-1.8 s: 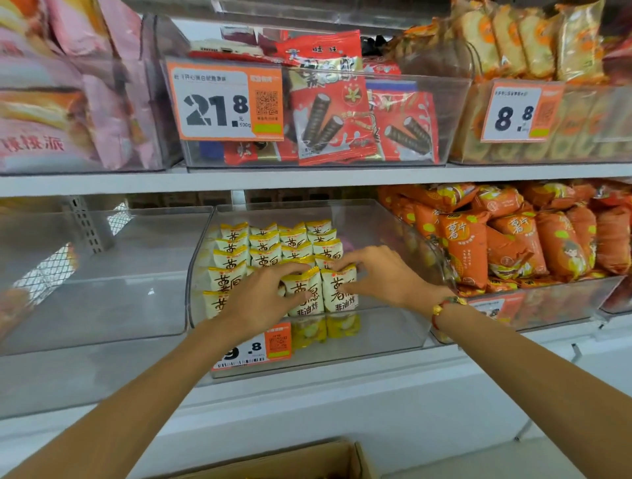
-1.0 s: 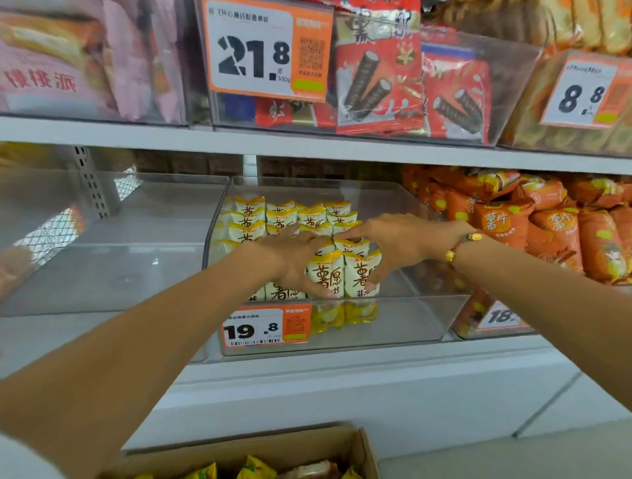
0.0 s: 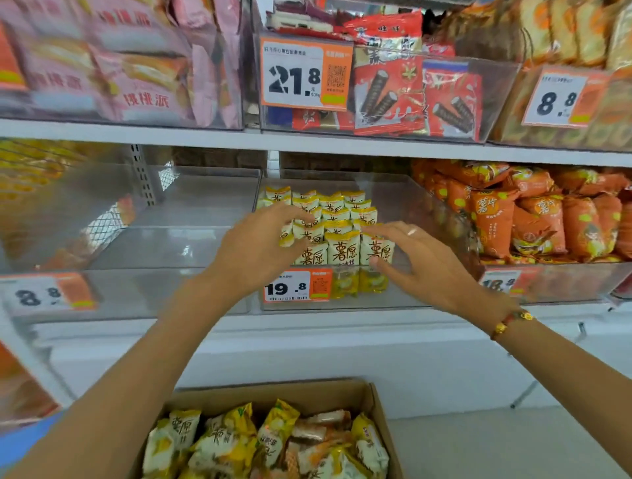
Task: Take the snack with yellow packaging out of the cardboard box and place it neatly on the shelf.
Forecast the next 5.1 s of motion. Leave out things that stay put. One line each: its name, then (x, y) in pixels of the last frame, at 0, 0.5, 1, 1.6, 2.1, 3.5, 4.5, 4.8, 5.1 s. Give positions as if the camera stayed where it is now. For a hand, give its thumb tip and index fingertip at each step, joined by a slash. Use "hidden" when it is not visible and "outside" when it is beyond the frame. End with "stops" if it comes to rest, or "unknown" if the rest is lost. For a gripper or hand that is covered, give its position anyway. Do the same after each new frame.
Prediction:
yellow and white snack packet: hidden hidden outside (263, 424) (315, 329) (334, 194) (388, 197) (382, 205) (382, 216)
yellow and white snack packet: hidden hidden outside (317, 424) (375, 315) (376, 204) hidden hidden hidden
left hand: (308, 240)/(315, 220) (207, 451)/(214, 434) outside (263, 391)/(247, 394) (321, 316)/(311, 301) (342, 181)/(331, 184) (362, 235)/(360, 217) stops
right hand: (369, 259)/(361, 230) (305, 470)/(295, 435) outside (335, 412)/(311, 406) (360, 336)/(370, 311) (376, 211)/(373, 191) (385, 211)/(401, 185) (371, 213)/(387, 186) (378, 227)/(377, 209)

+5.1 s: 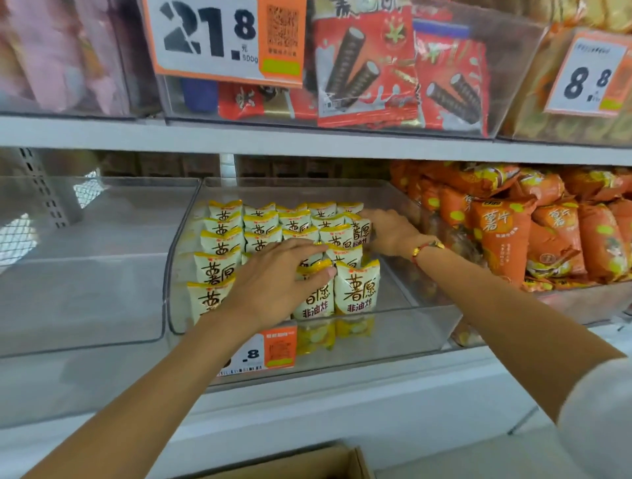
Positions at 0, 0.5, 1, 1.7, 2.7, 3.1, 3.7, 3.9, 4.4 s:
yellow and white snack packet: hidden hidden outside outside outside (272, 411) (310, 220) (309, 231) (347, 220)
yellow and white snack packet: hidden hidden outside outside outside (385, 385) (381, 235) (367, 240) (384, 256)
left hand: (337, 266)/(332, 240) (335, 251)/(322, 228) outside outside outside/(253, 468) (305, 407)/(281, 332) (324, 235)/(276, 201) (322, 240)/(278, 202) (352, 228)/(324, 203)
right hand: (355, 246)/(353, 223) (380, 236)/(367, 206) outside outside outside/(261, 435) (363, 356)/(351, 321) (388, 237)/(380, 201) (370, 242)/(367, 216) (396, 264)/(385, 222)

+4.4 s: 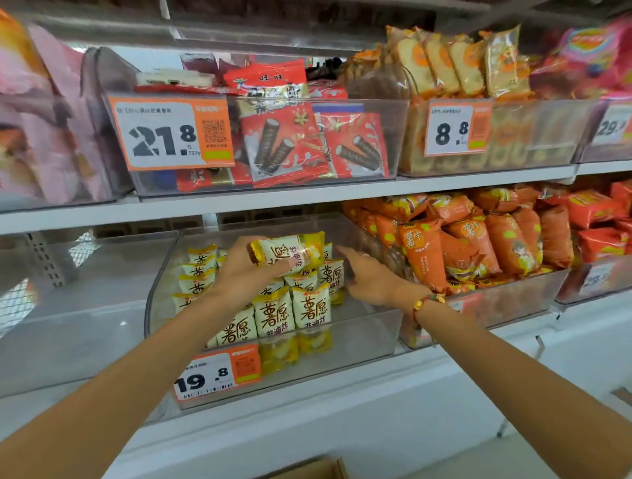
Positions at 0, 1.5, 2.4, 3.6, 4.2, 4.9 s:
yellow and white snack packet: (288, 253) (335, 288) (328, 291) (328, 291) (328, 291) hidden
yellow and white snack packet: (332, 278) (328, 256) hidden hidden hidden hidden
yellow and white snack packet: hidden hidden hidden outside (216, 321) (254, 297)
yellow and white snack packet: hidden hidden outside outside (354, 270) (344, 308)
left hand: (296, 259)/(275, 241) (331, 267)/(327, 247) (186, 429)/(194, 369) outside (196, 320)/(226, 308) (258, 301)/(261, 299)
right hand: (346, 284)/(336, 249) (378, 323)/(375, 307) (239, 393)/(239, 345) outside (343, 281)/(364, 244) (336, 305)/(335, 281)

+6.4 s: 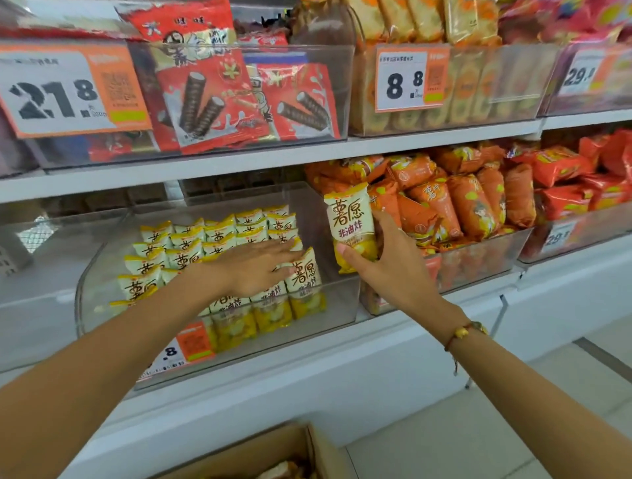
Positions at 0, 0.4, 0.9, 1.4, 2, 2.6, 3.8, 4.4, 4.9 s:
yellow and white snack packet: (352, 227) (350, 227) (349, 232) (282, 232) (305, 214) (273, 226) (280, 231) hidden hidden
left hand: (297, 267)/(306, 246) (320, 287)/(305, 231) (314, 227)/(304, 216) (302, 247)/(278, 194) (294, 273)/(289, 231) (281, 242)/(262, 205) (274, 250)/(261, 234) outside outside
right hand: (337, 245)/(362, 208) (334, 242)/(361, 209) (331, 253)/(351, 214) (313, 220)/(289, 228) (302, 216)/(307, 186) (275, 199)/(278, 218) (284, 226)/(283, 218) outside outside

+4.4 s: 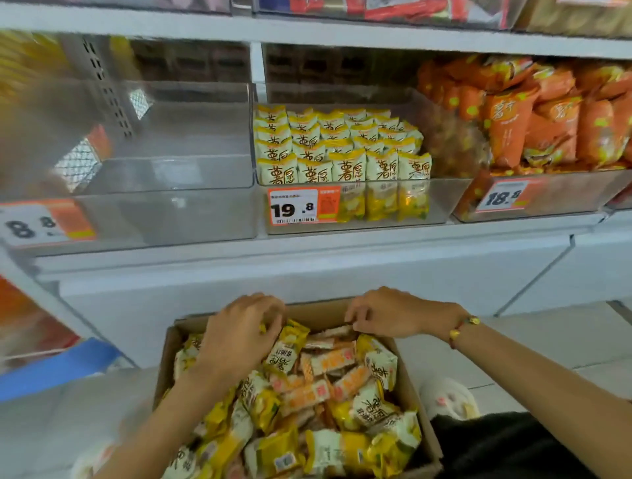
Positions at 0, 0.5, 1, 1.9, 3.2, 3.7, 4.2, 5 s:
yellow and white snack packet: (414, 184) (414, 184) (414, 184) (414, 184) (414, 184) (416, 169) (412, 175) (413, 173)
yellow and white snack packet: hidden (264, 408) (280, 347) (364, 137) (414, 135) hidden hidden hidden
yellow and white snack packet: (377, 361) (355, 359) (354, 328) (485, 141) (500, 107) (455, 155) (440, 174) (437, 175)
left hand: (281, 314)/(287, 307) (258, 412)/(271, 367) (300, 352)/(279, 335) (378, 123)/(366, 134) (430, 147)/(420, 111) (421, 173)/(419, 142) (413, 181)/(416, 148) (415, 174)/(416, 141)
right hand: (351, 324)/(345, 322) (372, 390)/(348, 359) (356, 324)/(348, 319) (484, 132)/(475, 135) (506, 100)/(536, 71) (452, 134)/(470, 110) (444, 163)/(431, 135) (451, 184)/(450, 161)

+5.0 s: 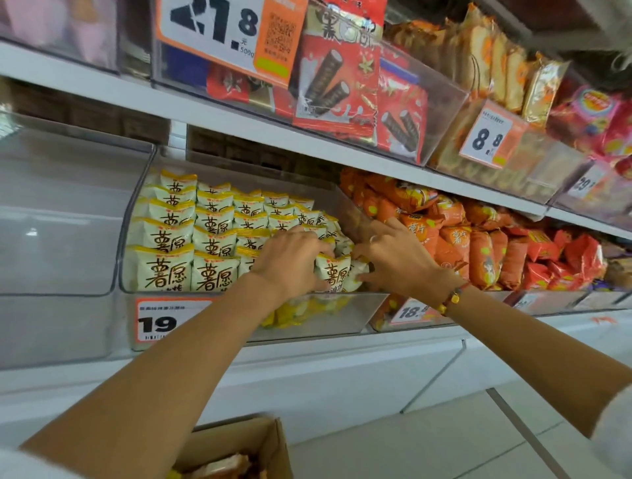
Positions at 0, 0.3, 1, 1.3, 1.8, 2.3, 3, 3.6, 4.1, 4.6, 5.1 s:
yellow and white snack packet: (354, 277) (356, 275) (338, 278) (357, 270) stops
yellow and white snack packet: hidden hidden hidden outside outside outside outside (135, 357) (185, 163) (180, 172) (178, 168)
yellow and white snack packet: hidden hidden outside outside outside outside outside (247, 275) (245, 180) (224, 176) (219, 177)
left hand: (334, 281)/(336, 245) (336, 279)/(337, 241) (302, 291)/(310, 250) (169, 417)/(181, 395) outside outside outside (225, 367)/(210, 242) (217, 193)/(203, 168) (215, 201)/(193, 162) (200, 186)/(193, 159)
right hand: (368, 292)/(368, 268) (355, 269)/(351, 255) (361, 295)/(346, 269) (277, 395)/(263, 384) outside outside outside (244, 265)/(211, 260) (232, 175)/(269, 167) (207, 186)/(239, 159) (214, 182)/(223, 154)

